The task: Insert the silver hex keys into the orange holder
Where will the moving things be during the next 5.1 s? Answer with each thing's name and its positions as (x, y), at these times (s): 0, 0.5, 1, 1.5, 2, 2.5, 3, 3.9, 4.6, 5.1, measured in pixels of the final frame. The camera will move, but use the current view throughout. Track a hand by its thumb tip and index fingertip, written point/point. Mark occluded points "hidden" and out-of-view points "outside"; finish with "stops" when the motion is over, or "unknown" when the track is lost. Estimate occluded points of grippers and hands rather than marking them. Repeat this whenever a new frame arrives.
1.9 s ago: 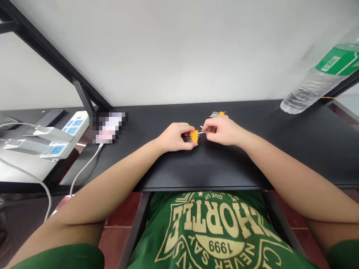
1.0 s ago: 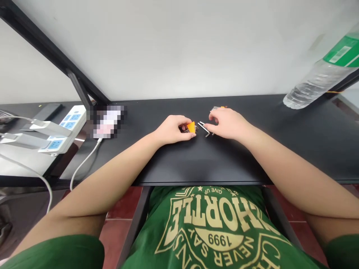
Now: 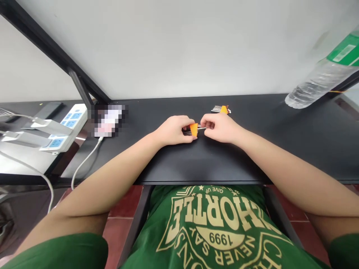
orange hex key holder: (194, 130) (189, 128) (192, 130) (193, 130) (192, 129) (183, 128) (179, 123) (179, 122) (184, 124) (185, 124)
large silver hex key: (208, 127) (208, 127) (208, 127) (208, 127) (208, 127) (208, 127) (208, 127) (208, 127) (208, 127) (201, 130)
silver hex key: hidden hidden hidden hidden hidden (196, 129) (199, 134) stops
small silver hex key: hidden hidden hidden hidden hidden (196, 130) (199, 136) stops
thin silver hex key: hidden hidden hidden hidden hidden (196, 131) (199, 136) stops
left hand: (195, 138)/(194, 130) (191, 137)/(191, 129) (194, 138)/(193, 129) (195, 139)/(192, 132) (195, 138)/(191, 131) (185, 135)/(183, 130) (181, 132)/(180, 124) (182, 131)/(180, 124) (185, 132)/(186, 123) (184, 132)/(186, 123)
right hand: (208, 132)/(204, 130) (208, 131)/(210, 128) (211, 130)/(207, 130) (201, 135)/(197, 133) (195, 135)/(198, 129) (202, 133)/(205, 126) (207, 135)/(207, 133) (210, 127)/(210, 129) (211, 128)/(209, 130) (213, 130)/(212, 131)

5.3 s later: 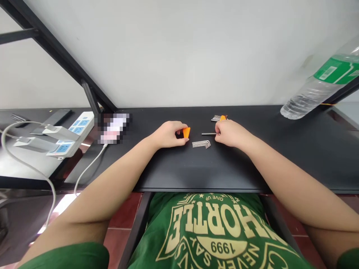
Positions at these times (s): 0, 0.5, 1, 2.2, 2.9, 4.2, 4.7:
large silver hex key: (209, 134) (199, 128) (199, 132) (193, 129) (194, 130) hidden hidden
silver hex key: (201, 142) (201, 142) (201, 142) (208, 137) (201, 131) hidden hidden
silver hex key: (201, 143) (201, 143) (201, 143) (201, 143) (201, 143) (201, 142) (208, 137)
left hand: (187, 140)/(188, 131) (189, 142)/(190, 136) (193, 146)/(193, 141) stops
right hand: (219, 138)/(219, 136) (210, 129)/(209, 131) (208, 130)/(201, 132) (217, 142)/(217, 140) (209, 131)/(210, 133) (209, 142)/(210, 143) (216, 138)/(215, 136)

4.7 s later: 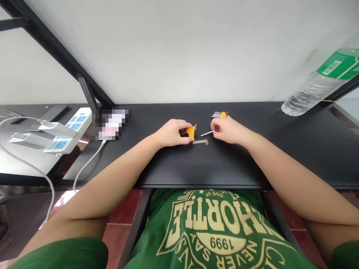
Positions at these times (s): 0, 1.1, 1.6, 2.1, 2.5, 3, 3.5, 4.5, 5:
silver hex key: (208, 133) (200, 130) hidden hidden hidden hidden hidden hidden hidden
silver hex key: (200, 141) (200, 141) (200, 141) (200, 141) (200, 139) (201, 129) (199, 131) stops
right hand: (215, 134)/(215, 133) (202, 135)/(198, 128) (206, 136)/(205, 136) (208, 140)/(208, 142) (208, 139)/(210, 141) (211, 130)/(207, 131) (209, 132)/(202, 134) stops

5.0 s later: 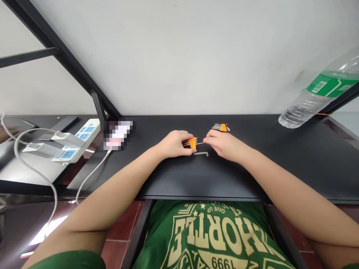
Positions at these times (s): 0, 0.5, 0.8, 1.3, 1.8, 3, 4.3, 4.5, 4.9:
small silver hex key: (201, 153) (201, 153) (201, 153) (201, 154) (201, 152) (201, 144) (200, 145) hidden hidden
right hand: (211, 142)/(205, 146) (204, 147)/(199, 148) (210, 149)/(210, 151) (209, 151)/(208, 153) (209, 152)/(208, 153) (209, 144)/(207, 149) (202, 145)/(202, 150) (206, 149)/(207, 151) (209, 154)/(208, 155)

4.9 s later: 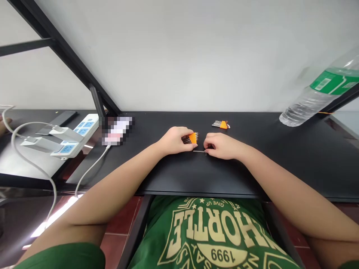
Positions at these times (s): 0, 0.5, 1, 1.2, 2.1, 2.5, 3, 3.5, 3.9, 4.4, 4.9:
thin silver hex key: (200, 151) (209, 142) (201, 141) (200, 142) (200, 139) hidden hidden hidden hidden hidden hidden
thinnest silver hex key: (199, 152) (199, 152) (199, 152) (199, 152) (199, 152) (199, 152) (203, 151) (203, 145) (200, 142) stops
right hand: (208, 151)/(207, 152) (216, 145)/(216, 146) (209, 140)/(209, 144) (208, 140)/(208, 145) (204, 141)/(203, 142) (204, 143)/(204, 146) (211, 150)/(210, 151) (212, 145)/(211, 147) (208, 141)/(205, 145) stops

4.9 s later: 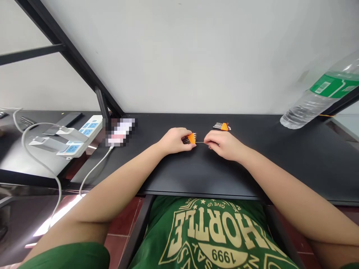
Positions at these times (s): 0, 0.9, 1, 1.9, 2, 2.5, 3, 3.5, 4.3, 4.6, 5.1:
orange hex key holder: (191, 138) (191, 137) (190, 134) (188, 127) stops
orange hex key holder: (224, 127) (224, 127) (224, 126) (208, 145) (207, 147) (201, 143) (197, 140) (197, 142) (191, 139) (192, 139) (197, 140)
left hand: (194, 146)/(191, 140) (193, 144)/(193, 136) (191, 140)/(192, 131) (206, 158)/(203, 144) (206, 154)/(202, 144) (202, 142)/(198, 144) (200, 148)/(200, 139) (201, 151)/(200, 142) (195, 145)/(190, 142) (196, 146)/(191, 142) (199, 149)/(196, 142)
right hand: (210, 142)/(207, 147) (217, 129)/(221, 130) (222, 127)/(228, 124) (204, 140)/(211, 144) (202, 140)/(210, 146) (202, 145)/(203, 146) (206, 135)/(206, 140) (209, 137)/(210, 136) (215, 136)/(216, 137) (216, 137)/(215, 137) (206, 142)/(203, 142)

